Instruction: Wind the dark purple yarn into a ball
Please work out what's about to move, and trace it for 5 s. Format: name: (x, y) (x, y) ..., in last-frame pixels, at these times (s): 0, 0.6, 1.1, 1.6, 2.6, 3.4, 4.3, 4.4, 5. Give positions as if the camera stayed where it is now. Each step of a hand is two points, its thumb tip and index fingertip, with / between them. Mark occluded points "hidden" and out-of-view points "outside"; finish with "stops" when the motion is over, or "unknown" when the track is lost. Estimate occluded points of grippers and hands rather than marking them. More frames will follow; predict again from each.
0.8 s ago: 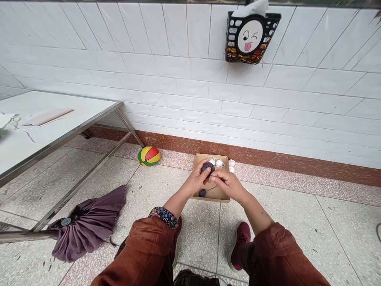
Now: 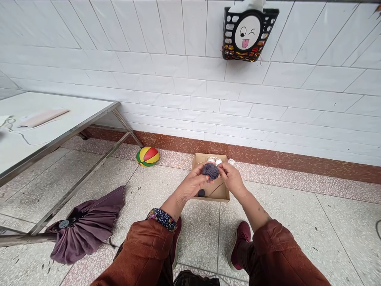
large dark purple yarn ball: (210, 171) (202, 167) (214, 172) (205, 170) (208, 175) (206, 171) (208, 177) (212, 184) (202, 169)
left hand: (211, 177)/(214, 165) (206, 173)/(203, 163) (215, 181)/(214, 164) (208, 178)/(207, 164) (209, 184)/(208, 161) (209, 180)/(207, 162) (209, 187)/(211, 164) (211, 193)/(216, 168) (205, 174)/(205, 164)
right hand: (218, 168)/(217, 172) (212, 175)/(212, 179) (219, 165)/(220, 171) (213, 176)/(212, 179) (215, 173)/(214, 176) (212, 176)/(210, 180) (213, 174)/(211, 177) (217, 168)/(216, 172) (207, 183)/(206, 186)

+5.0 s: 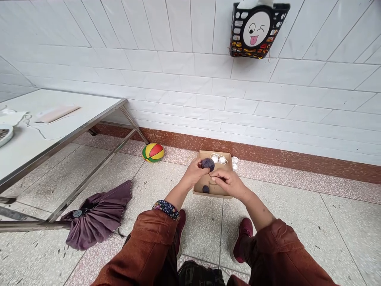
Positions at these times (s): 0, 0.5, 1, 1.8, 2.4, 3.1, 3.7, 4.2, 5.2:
large dark purple yarn ball: (207, 165) (216, 171) (212, 170) (209, 166) (217, 175) (208, 160) (220, 174) (205, 163) (206, 162)
left hand: (210, 170)/(210, 160) (217, 178)/(221, 162) (217, 173)/(218, 163) (207, 167)/(214, 160) (219, 175)/(222, 165) (208, 163)/(207, 155) (220, 183)/(219, 162) (209, 169)/(205, 158) (210, 168)/(208, 157)
right hand: (212, 178)/(211, 181) (221, 166)/(220, 170) (215, 171)/(215, 176) (218, 166)/(218, 170) (219, 165)/(219, 168) (218, 166)/(218, 171) (223, 161)/(222, 165) (210, 179)/(211, 184) (214, 176)/(213, 179)

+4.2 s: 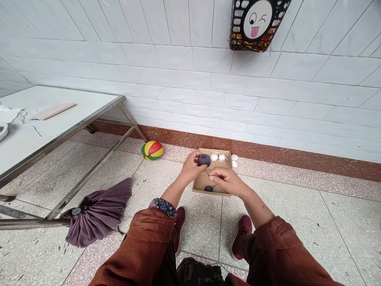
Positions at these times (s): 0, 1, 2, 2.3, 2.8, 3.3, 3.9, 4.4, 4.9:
large dark purple yarn ball: (204, 160) (206, 159) (212, 167) (217, 168) (206, 160) (220, 173) (213, 169) (213, 165) (212, 164)
left hand: (208, 167)/(204, 156) (209, 165)/(207, 155) (213, 175)/(215, 162) (216, 175)/(219, 156) (211, 166)/(210, 154) (220, 181)/(225, 160) (216, 175)/(219, 163) (215, 166)/(218, 157) (217, 164)/(217, 159)
right hand: (209, 177)/(210, 182) (213, 174)/(212, 177) (219, 165)/(217, 168) (222, 161)/(222, 166) (212, 174)/(212, 177) (225, 159)/(224, 164) (221, 163)/(219, 166) (220, 163)/(222, 169) (215, 170)/(213, 173)

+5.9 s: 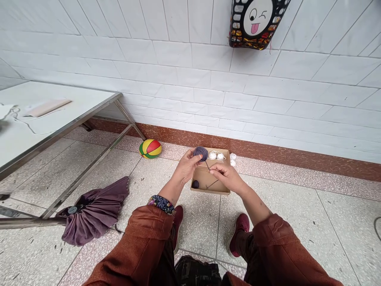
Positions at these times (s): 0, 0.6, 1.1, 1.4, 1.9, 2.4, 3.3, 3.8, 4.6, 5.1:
large dark purple yarn ball: (201, 154) (218, 169) (203, 156) (215, 171) (205, 156) (217, 174) (214, 174) (201, 157) (209, 161) (213, 170)
left hand: (203, 156)/(200, 149) (218, 176)/(221, 159) (207, 159)/(203, 151) (215, 180)/(217, 159) (208, 160)/(206, 152) (216, 180)/(222, 160) (212, 183)/(217, 161) (205, 161)/(204, 152) (208, 165)/(213, 155) (216, 176)/(220, 165)
right hand: (209, 171)/(209, 175) (223, 158)/(223, 164) (211, 174)/(209, 176) (225, 158)/(222, 160) (211, 171)/(211, 175) (223, 158)/(222, 163) (222, 159)/(220, 163) (207, 176)/(209, 181) (215, 166)/(216, 171) (217, 165)/(217, 169)

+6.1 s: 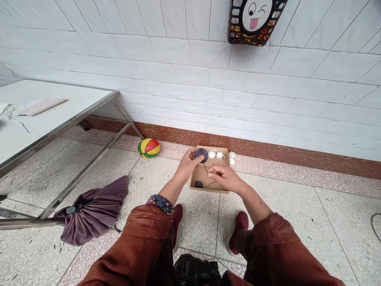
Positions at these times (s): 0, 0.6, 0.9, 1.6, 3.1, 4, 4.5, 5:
large dark purple yarn ball: (201, 156) (208, 157) (198, 153) (213, 165) (211, 167) (209, 164) (214, 162) (200, 155)
left hand: (204, 156)/(200, 152) (207, 159)/(211, 151) (202, 154)/(200, 149) (214, 168)/(218, 157) (214, 168)/(215, 162) (213, 164)/(213, 157) (212, 163)/(218, 154) (204, 156)/(200, 151)
right hand: (208, 174)/(209, 177) (220, 160)/(220, 164) (208, 174)/(210, 178) (221, 162)/(221, 167) (220, 161)/(218, 165) (215, 165)/(213, 169) (220, 161)/(220, 165) (212, 170)/(209, 174)

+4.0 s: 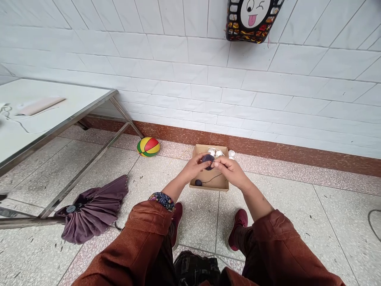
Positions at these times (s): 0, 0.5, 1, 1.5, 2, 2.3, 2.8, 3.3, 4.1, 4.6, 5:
large dark purple yarn ball: (208, 162) (213, 161) (199, 154) (217, 167) (202, 159) (217, 174) (205, 156) (212, 167) (198, 157) (209, 164) (202, 160)
left hand: (212, 162)/(212, 155) (211, 161)/(217, 152) (203, 155)/(199, 149) (215, 168)/(217, 154) (207, 162)/(207, 154) (217, 176)/(223, 162) (209, 159)/(208, 152) (212, 169)/(217, 157) (201, 159)/(197, 151) (208, 169)/(211, 152) (205, 163)/(204, 154)
right hand: (214, 163)/(212, 168) (219, 159)/(219, 164) (211, 169)/(208, 172) (221, 156)/(220, 161) (209, 170)/(209, 174) (221, 156)/(221, 161) (206, 173)/(208, 180) (219, 155)/(219, 159) (204, 173)/(204, 178) (215, 159)/(213, 164) (203, 176)/(204, 180)

